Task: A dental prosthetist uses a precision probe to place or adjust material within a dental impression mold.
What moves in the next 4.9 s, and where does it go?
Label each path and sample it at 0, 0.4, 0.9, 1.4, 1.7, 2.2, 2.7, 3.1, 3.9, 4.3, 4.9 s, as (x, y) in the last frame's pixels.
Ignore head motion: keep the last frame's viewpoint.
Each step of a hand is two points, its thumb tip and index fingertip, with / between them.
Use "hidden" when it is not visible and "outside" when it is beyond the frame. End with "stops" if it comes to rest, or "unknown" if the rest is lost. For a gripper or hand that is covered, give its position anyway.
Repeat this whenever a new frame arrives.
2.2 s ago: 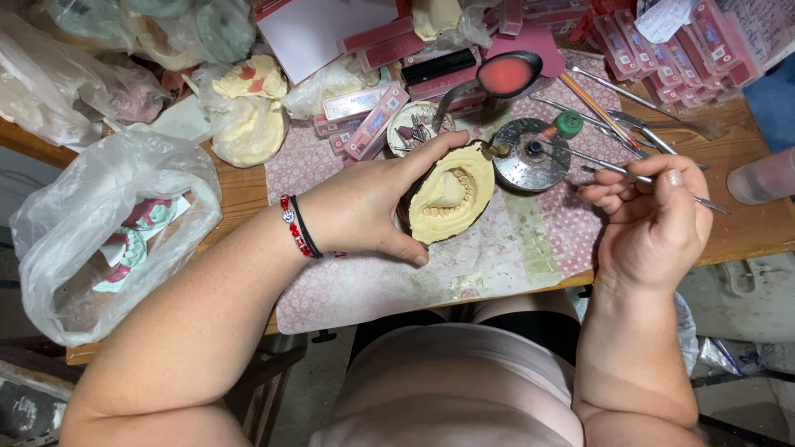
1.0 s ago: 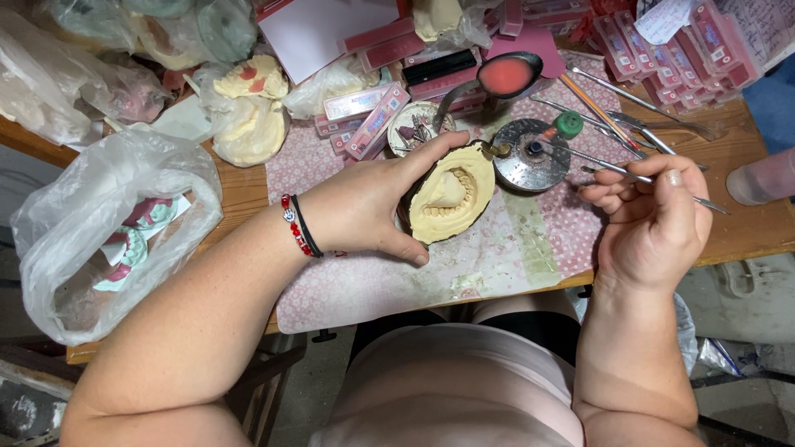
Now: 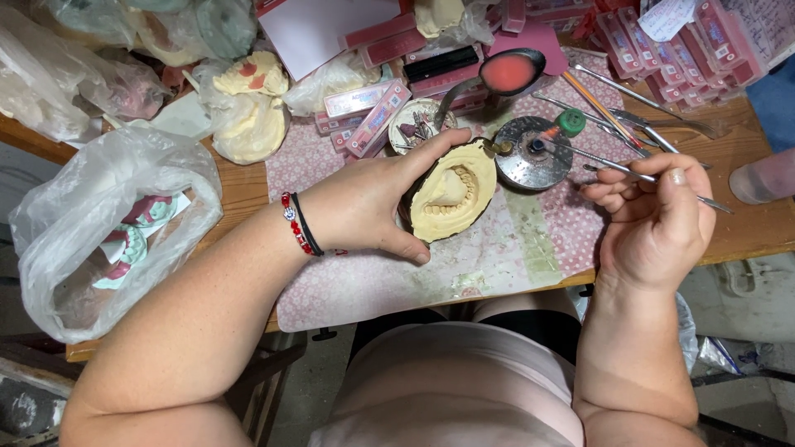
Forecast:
double-ended metal dental probe: (636, 174) (636, 173) (637, 173) (636, 173) (638, 174) (647, 192) (545, 244) (544, 246) (495, 212) (488, 203) (498, 209)
right hand: (669, 170)/(641, 167) (668, 170)/(640, 167) (669, 171)/(640, 168) (669, 172)/(642, 167) (668, 172)/(641, 167) (695, 191)/(650, 182) (567, 246)/(545, 239) (559, 245)/(541, 244) (478, 202)/(509, 222) (471, 199)/(468, 205) (482, 208)/(474, 207)

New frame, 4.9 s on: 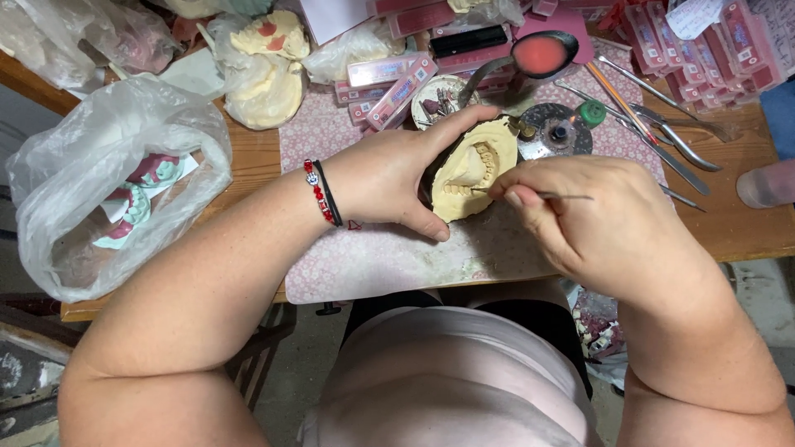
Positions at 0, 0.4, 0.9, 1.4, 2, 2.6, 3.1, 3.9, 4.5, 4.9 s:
double-ended metal dental probe: (528, 194) (536, 164) (563, 175) (567, 234) (567, 222) (563, 220) (550, 253) (575, 253) (657, 164) (660, 164)
left hand: (441, 243)/(496, 112) (440, 243)/(499, 117) (438, 241)/(498, 116) (433, 240)/(501, 118) (430, 243)/(500, 119) (428, 244)/(502, 121) (424, 245)/(503, 128) (425, 246)/(504, 125) (430, 239)/(500, 119) (436, 232)/(498, 105)
right hand: (513, 192)/(501, 190) (521, 158)/(520, 176) (552, 157)/(541, 207) (579, 233)/(550, 222) (580, 215)/(552, 214) (571, 212)/(550, 213) (556, 260)/(530, 243) (578, 246)/(563, 240) (693, 159)/(659, 157) (704, 162)/(662, 159)

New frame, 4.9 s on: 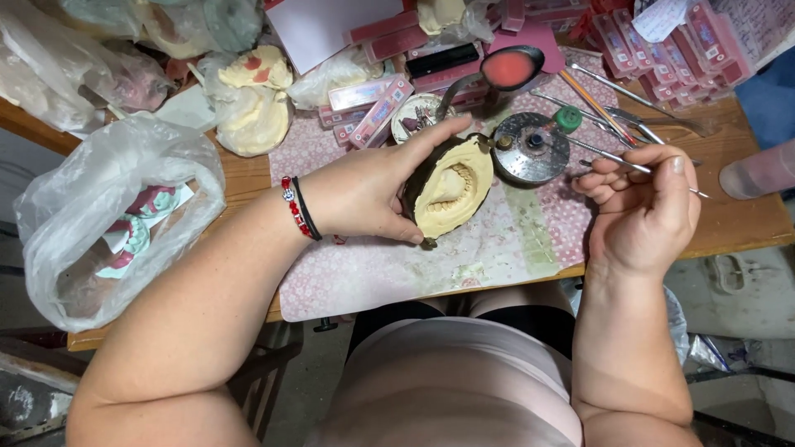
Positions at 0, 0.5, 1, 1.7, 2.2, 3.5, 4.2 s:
double-ended metal dental probe: (631, 164) (627, 164) (626, 165) (621, 165) (550, 223) stops
left hand: (419, 243)/(468, 118) (419, 243)/(464, 132) (414, 240)/(455, 129) (420, 240)/(460, 128) (420, 239)/(465, 132) (423, 235)/(465, 134) (413, 238)/(473, 139)
right hand: (671, 159)/(633, 158) (667, 160)/(630, 159) (670, 164)/(633, 161) (656, 165)/(628, 161) (560, 222)/(537, 217) (568, 222)/(548, 217) (569, 225)/(549, 219)

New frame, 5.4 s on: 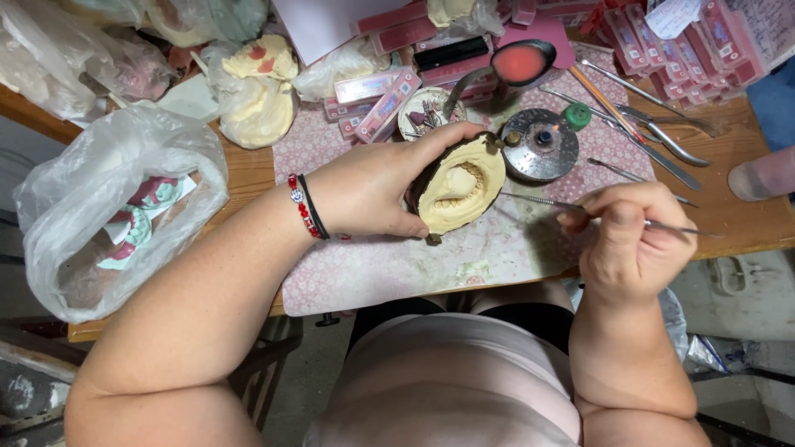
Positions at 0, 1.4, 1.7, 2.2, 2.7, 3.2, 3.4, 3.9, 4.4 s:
double-ended metal dental probe: (606, 214) (655, 159) (655, 160) (652, 161) (651, 163) stops
left hand: (430, 231)/(478, 129) (434, 234)/(474, 120) stops
right hand: (625, 201)/(593, 209) (688, 151)/(660, 153) (689, 152)/(659, 155) (688, 150)/(657, 154) (690, 151)/(656, 157) (675, 160)/(652, 160) stops

